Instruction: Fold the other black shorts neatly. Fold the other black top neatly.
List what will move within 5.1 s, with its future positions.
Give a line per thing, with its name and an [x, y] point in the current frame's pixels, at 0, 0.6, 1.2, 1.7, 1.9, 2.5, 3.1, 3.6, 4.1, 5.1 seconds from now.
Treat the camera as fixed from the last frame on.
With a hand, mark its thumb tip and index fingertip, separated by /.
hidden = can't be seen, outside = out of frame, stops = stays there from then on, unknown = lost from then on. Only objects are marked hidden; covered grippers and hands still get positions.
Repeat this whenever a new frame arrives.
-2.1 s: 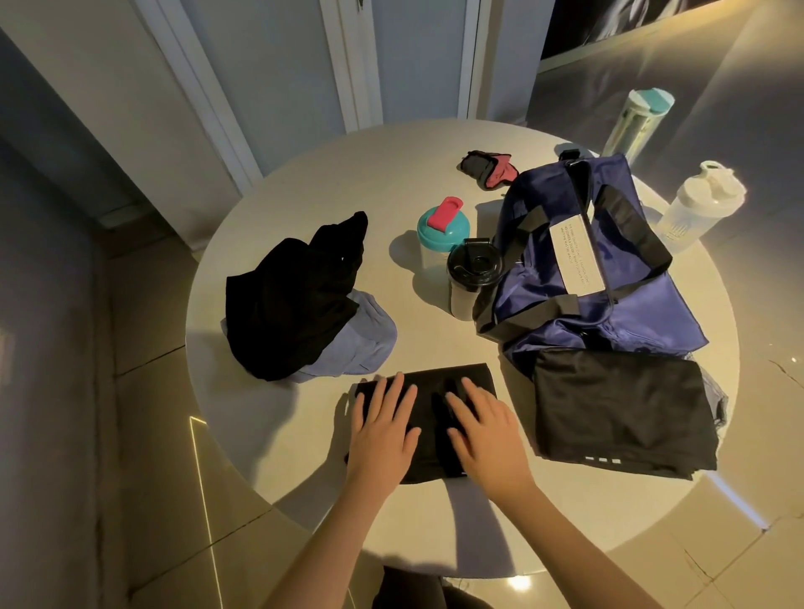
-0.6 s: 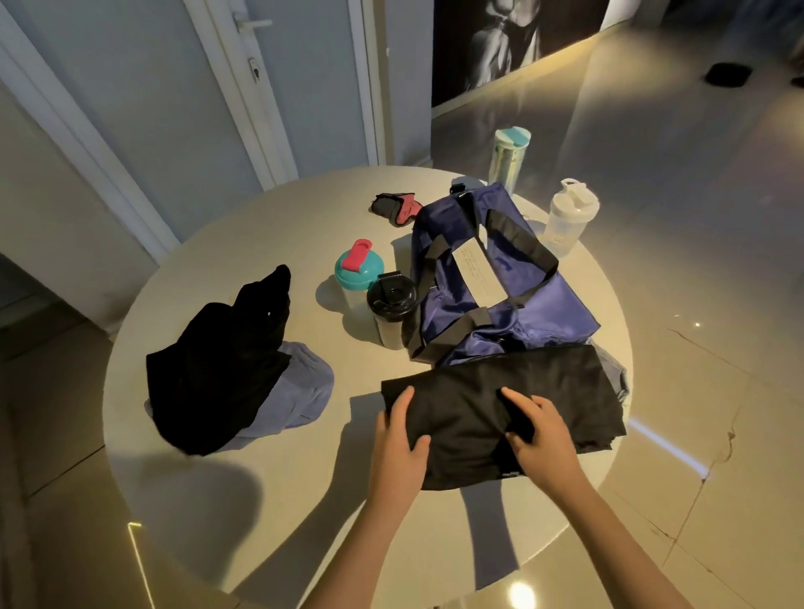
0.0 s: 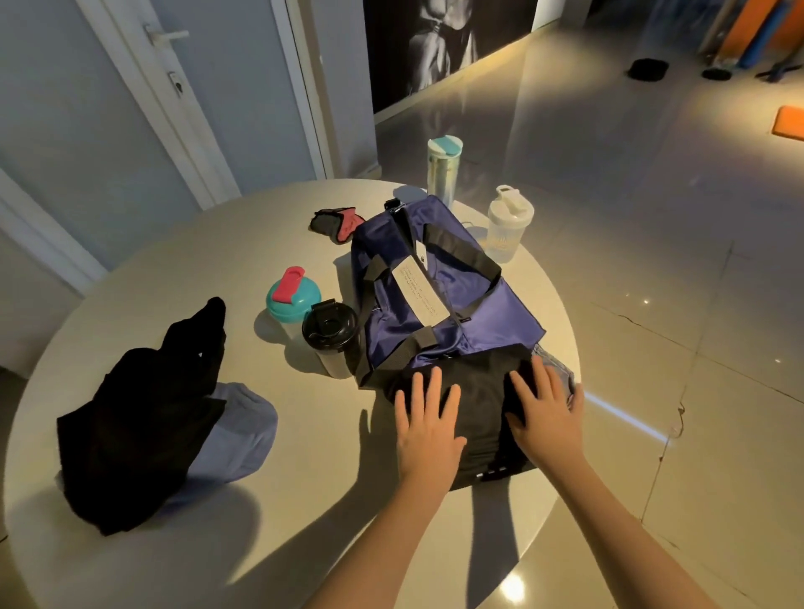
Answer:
black T-shirt with white-striped sleeves: [141, 424] [141, 424] [141, 424] [141, 424] [143, 395] [149, 397] [133, 386] [274, 497] [283, 500] [283, 503]
left hand: [465, 443]/[450, 385] [448, 435]/[438, 394] [205, 470]/[174, 439] [162, 439]/[149, 418] [105, 400]/[76, 392] [80, 381]/[88, 387] outside/[29, 344] [213, 526]/[232, 533] [203, 539]/[176, 529] [324, 407]/[327, 378]
right hand: [508, 426]/[515, 386] [489, 405]/[499, 378] [257, 457]/[262, 423] [192, 469]/[198, 438] [192, 400]/[200, 405] [147, 364]/[158, 360] [134, 329]/[134, 327] [324, 484]/[331, 491] [332, 474]/[355, 482] [351, 394]/[344, 413]

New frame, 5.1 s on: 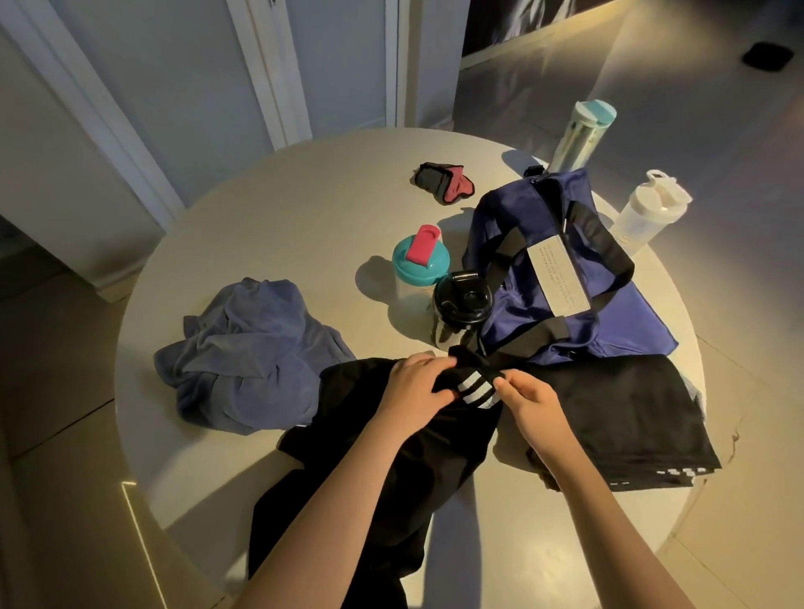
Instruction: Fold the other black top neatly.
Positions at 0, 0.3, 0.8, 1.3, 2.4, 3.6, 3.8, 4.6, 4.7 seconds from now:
black T-shirt with white-striped sleeves: [396, 471] [421, 451] [417, 436] [423, 437] [410, 450] [398, 419] [406, 432] [419, 465] [421, 467]
left hand: [451, 383]/[453, 352] [423, 345]/[423, 335] [460, 315]/[456, 303] [460, 322]/[463, 308] [431, 395]/[411, 390] [317, 298]/[308, 282] [333, 334]/[327, 304] [442, 406]/[435, 357] [486, 402]/[480, 367]
right hand: [496, 378]/[490, 398] [542, 373]/[533, 377] [480, 314]/[470, 305] [511, 327]/[537, 256] [489, 362]/[487, 367] [551, 357]/[548, 363] [515, 366]/[509, 365] [495, 383]/[482, 366] [488, 384]/[480, 367]

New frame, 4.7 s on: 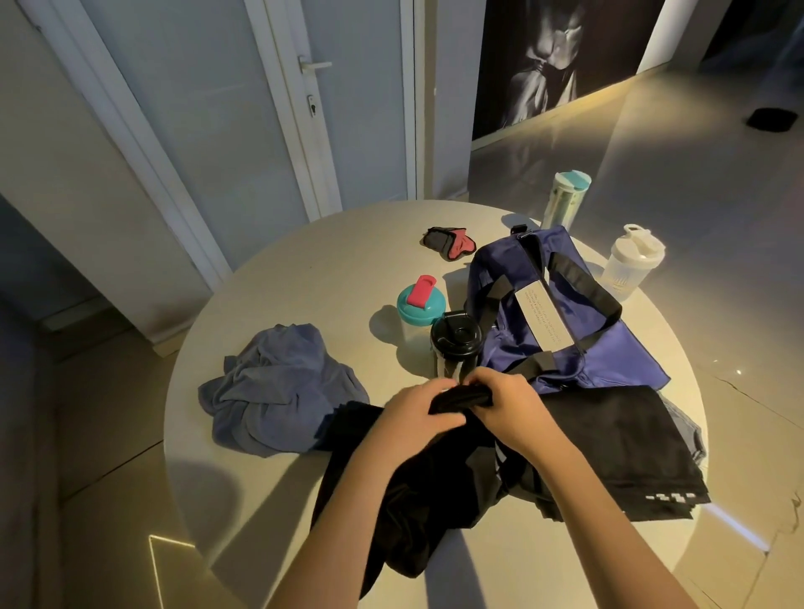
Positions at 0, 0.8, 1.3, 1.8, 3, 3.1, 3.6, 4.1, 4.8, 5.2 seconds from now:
black T-shirt with white-striped sleeves: [421, 490] [435, 470] [436, 488] [430, 468] [435, 472] [428, 478] [427, 511] [409, 523] outside [459, 591]
left hand: [464, 412]/[462, 386] [417, 372]/[422, 368] [469, 413]/[454, 337] [390, 330]/[394, 343] [342, 324]/[356, 336] [334, 332]/[341, 349] [342, 402]/[349, 405] [373, 480]/[365, 459] [419, 558]/[416, 555] [359, 467]/[359, 472]
right hand: [469, 400]/[461, 385] [474, 411]/[481, 403] [465, 379]/[460, 396] [486, 408]/[475, 407] [524, 414]/[506, 409] [532, 413]/[521, 421] [507, 424]/[500, 421] [447, 480]/[446, 459] [462, 539]/[463, 553] [516, 458]/[514, 458]

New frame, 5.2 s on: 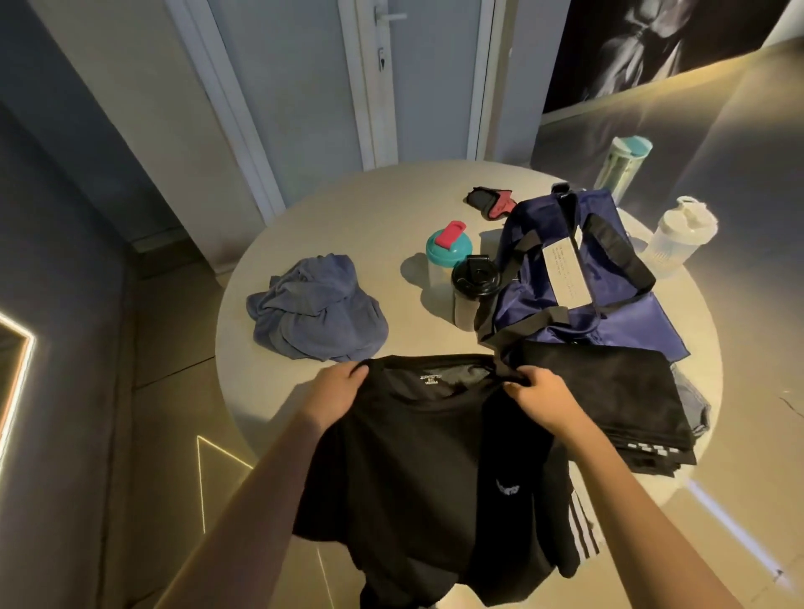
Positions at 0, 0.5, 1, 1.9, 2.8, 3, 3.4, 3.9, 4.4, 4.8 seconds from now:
black T-shirt with white-striped sleeves: [433, 477] [442, 431] [437, 418] [423, 425] [429, 439] [428, 444] [428, 444] [422, 445] [419, 438] [423, 424]
left hand: [365, 364]/[366, 373] [365, 309]/[350, 322] [374, 294]/[377, 297] [357, 415]/[351, 389] [328, 465]/[324, 462] [295, 445]/[297, 472] [289, 470]/[279, 458] [355, 456]/[347, 427] [386, 417]/[380, 391] [391, 392]/[384, 361]
right hand: [506, 383]/[505, 384] [532, 336]/[542, 350] [518, 317]/[523, 310] [497, 453]/[504, 440] [532, 521]/[533, 522] [577, 512]/[579, 516] [560, 506]/[567, 499] [550, 490]/[559, 500] [554, 422]/[561, 426] [589, 382]/[586, 380]

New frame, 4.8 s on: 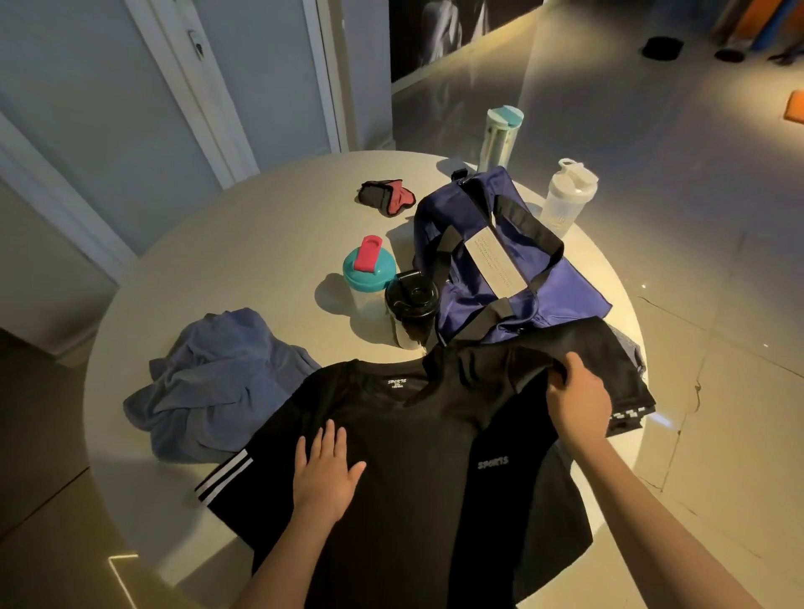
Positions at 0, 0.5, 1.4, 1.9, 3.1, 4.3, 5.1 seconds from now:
black T-shirt with white-striped sleeves: [415, 483] [411, 472] [450, 427] [431, 444] [434, 456] [395, 467] [382, 475]
left hand: [361, 455]/[338, 419] [429, 398]/[425, 374] [490, 316]/[483, 312] [477, 318]/[473, 332] [487, 327]/[501, 314] [295, 401]/[285, 393] [202, 452]/[189, 451]
right hand: [561, 376]/[559, 377] [541, 356]/[532, 352] [580, 363]/[593, 366] [530, 399]/[525, 400] [514, 391]/[522, 398] [344, 373]/[327, 352] [294, 380]/[289, 373]

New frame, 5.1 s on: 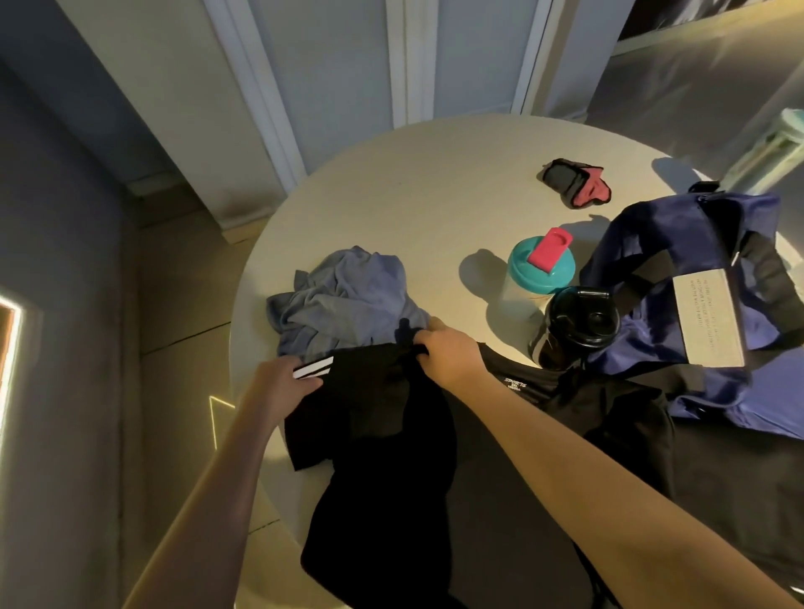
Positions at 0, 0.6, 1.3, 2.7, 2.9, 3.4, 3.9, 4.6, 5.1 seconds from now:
black T-shirt with white-striped sleeves: [471, 490] [471, 500] [499, 501] [498, 551] [495, 555] [495, 548] [493, 558] [513, 523] [505, 547]
left hand: [318, 380]/[306, 373] [376, 425]/[374, 403] [419, 425]/[423, 407] [359, 422]/[376, 419] [350, 434]/[375, 452] [396, 416]/[405, 381] [393, 422]/[398, 402] [424, 343]/[420, 340] [403, 378]/[401, 379]
right hand: [419, 350]/[414, 340] [410, 341]/[400, 350] [479, 383]/[474, 366] [696, 543]/[687, 523] [680, 553]/[661, 547] [669, 506]/[662, 455] [680, 553]/[675, 535] [786, 444]/[760, 439] [727, 517]/[734, 500]

